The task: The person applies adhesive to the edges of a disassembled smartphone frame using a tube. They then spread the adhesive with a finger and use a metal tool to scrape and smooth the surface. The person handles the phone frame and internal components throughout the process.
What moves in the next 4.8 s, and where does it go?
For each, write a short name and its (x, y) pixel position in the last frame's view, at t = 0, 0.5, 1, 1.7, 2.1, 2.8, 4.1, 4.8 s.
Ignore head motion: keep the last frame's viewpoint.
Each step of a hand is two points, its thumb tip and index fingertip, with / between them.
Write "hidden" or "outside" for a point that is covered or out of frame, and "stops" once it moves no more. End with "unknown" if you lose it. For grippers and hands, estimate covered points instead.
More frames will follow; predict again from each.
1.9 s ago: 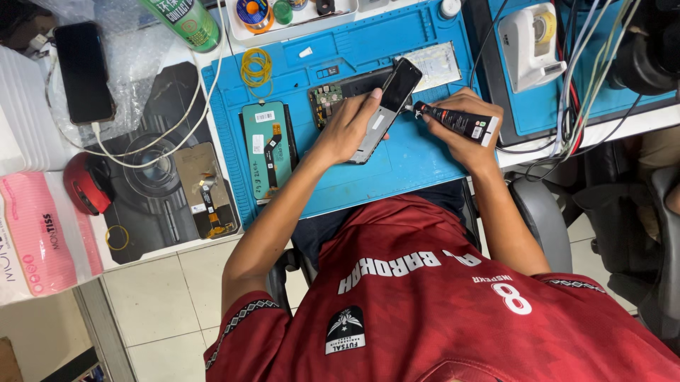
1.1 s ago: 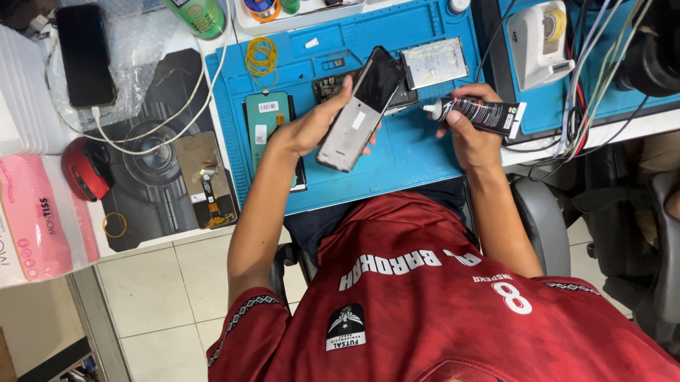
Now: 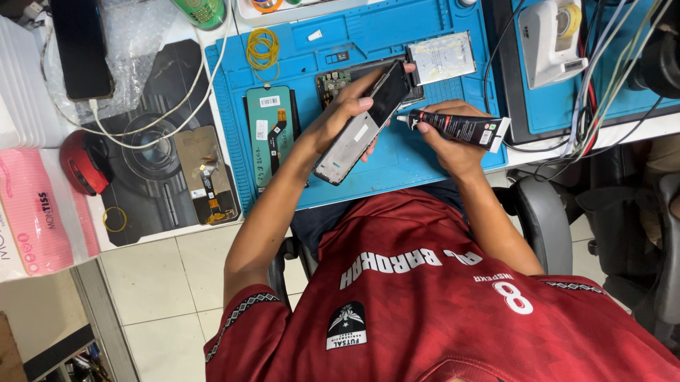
left hand: (369, 103)/(398, 60) (371, 108)/(395, 64) (371, 107)/(404, 66) (374, 109)/(405, 65) (373, 109)/(407, 67) (372, 108)/(408, 68) (372, 110)/(409, 71) (372, 110)/(412, 72)

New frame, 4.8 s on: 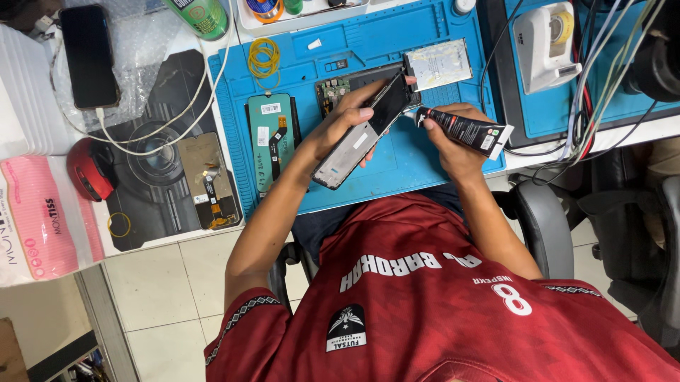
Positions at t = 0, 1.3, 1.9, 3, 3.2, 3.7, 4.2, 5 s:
silver and black phone frame: (362, 129) (362, 131) (361, 132) (363, 132) (363, 132) (363, 133) (358, 138) (376, 113)
black adhesive tube: (463, 129) (466, 130) (470, 129) (473, 127) (471, 126) (474, 129) (524, 82) (499, 64)
left hand: (368, 113)/(407, 76) (369, 113)/(407, 76) (369, 115)/(408, 78) (369, 114)/(406, 78) (369, 115)/(408, 79) (368, 115)/(406, 81) (363, 97)/(400, 97) (376, 102)/(411, 76)
right hand: (425, 121)/(438, 123) (427, 121)/(441, 122) (431, 117)/(442, 115) (437, 114)/(447, 112) (434, 114)/(444, 113) (438, 118)/(450, 117) (508, 70)/(487, 75) (474, 44)/(454, 58)

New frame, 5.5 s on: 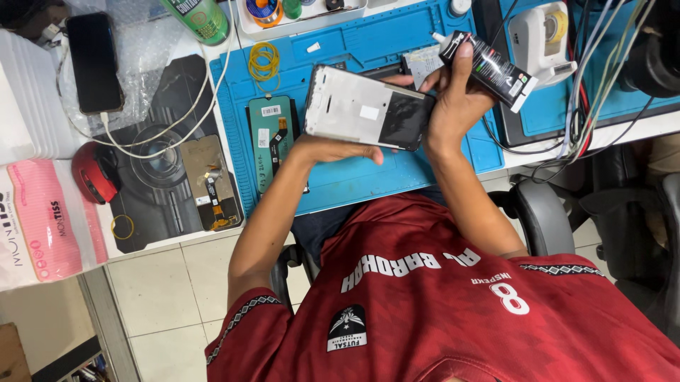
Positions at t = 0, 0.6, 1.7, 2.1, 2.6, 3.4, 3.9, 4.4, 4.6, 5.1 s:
silver and black phone frame: (369, 109) (347, 105) stops
black adhesive tube: (489, 69) (482, 107) (465, 112) stops
left hand: (389, 167)/(406, 82) (385, 135)/(378, 52) (384, 133)/(380, 53) (385, 134)/(382, 61) stops
right hand: (466, 49)/(450, 60) (441, 110)/(446, 90) (425, 116)/(433, 110) stops

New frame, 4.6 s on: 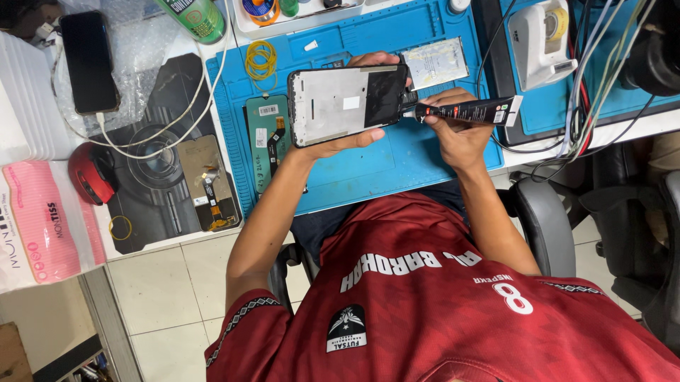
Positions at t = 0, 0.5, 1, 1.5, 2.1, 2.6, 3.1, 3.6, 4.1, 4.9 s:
silver and black phone frame: (346, 104) (347, 104) (346, 104) (341, 100) (328, 120) (329, 120) (328, 120) stops
black adhesive tube: (466, 111) (468, 113) (467, 112) (481, 105) (508, 84) (501, 100) (497, 100) (491, 99) (488, 100) (486, 103)
left hand: (384, 136)/(384, 58) (384, 136)/(384, 59) (383, 136)/(382, 57) (376, 135)/(376, 58) (366, 177)/(367, 78) (366, 166)/(360, 72) (368, 164)/(360, 75) stops
right hand: (424, 114)/(434, 109) (425, 115)/(436, 108) (424, 115)/(433, 110) (449, 112)/(451, 106) (496, 88)/(482, 80) (446, 119)/(444, 108) (441, 122)/(443, 110) (437, 123)/(442, 110) (434, 121)/(439, 111) (432, 123)/(435, 111)

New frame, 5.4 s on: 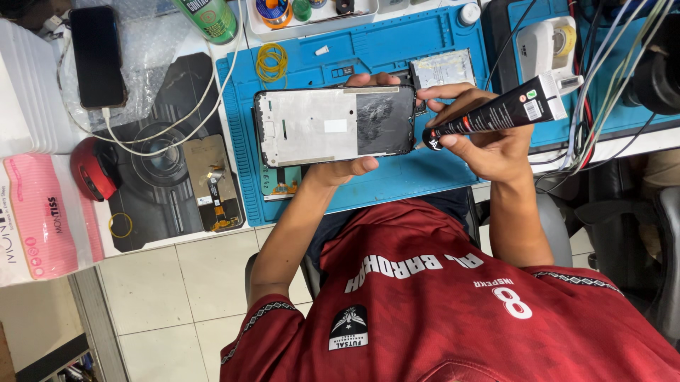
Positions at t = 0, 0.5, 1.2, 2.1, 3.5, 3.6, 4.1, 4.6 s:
silver and black phone frame: (335, 124) (337, 124) (325, 139) (328, 139) (354, 167) (355, 168) (358, 173) (358, 175)
black adhesive tube: (492, 117) (494, 116) (512, 68) (530, 68) (501, 84) (509, 92) (513, 124) (510, 128)
left hand: (379, 166)/(370, 77) (378, 165)/(370, 81) (364, 176)/(344, 79) (367, 177)/(346, 91) (330, 149)/(358, 111) (339, 149)/(363, 112) (356, 162)/(361, 119) (401, 193)/(354, 153)
right hand: (441, 134)/(443, 124) (443, 133)/(444, 126) (491, 82)/(469, 78) (536, 82)/(516, 87) (485, 101)/(454, 99) (480, 103)/(453, 102) (467, 125)/(462, 111) (457, 128)/(459, 114)

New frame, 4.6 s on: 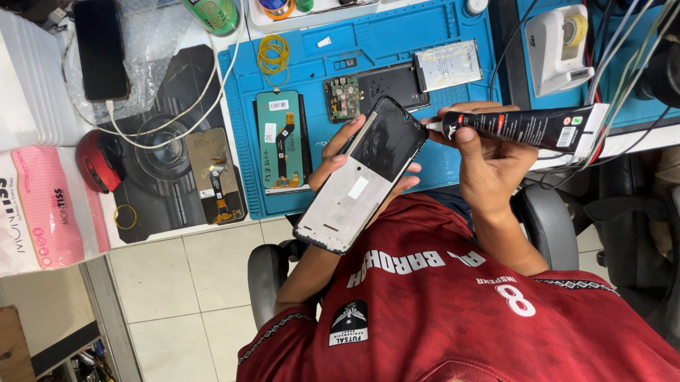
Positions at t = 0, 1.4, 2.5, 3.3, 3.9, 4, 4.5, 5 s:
silver and black phone frame: (360, 175) (361, 178) (341, 156) (392, 156) (377, 156) (379, 162) stops
black adhesive tube: (517, 127) (516, 132) (529, 108) (512, 73) (504, 70) (504, 69) (495, 62) (455, 39)
left hand: (404, 193)/(355, 153) (406, 195)/(359, 151) (392, 170)/(323, 124) (362, 204)/(382, 120) (374, 189)/(337, 128) (370, 190)/(335, 131) (349, 121)/(319, 77) (319, 55)/(322, 47)
right hand: (463, 127)/(465, 112) (462, 127)/(468, 115) (493, 112)/(478, 107) (500, 80)/(482, 86) (493, 76)/(476, 87) (493, 74)/(477, 83) (480, 73)/(475, 73) (430, 51)/(431, 48)

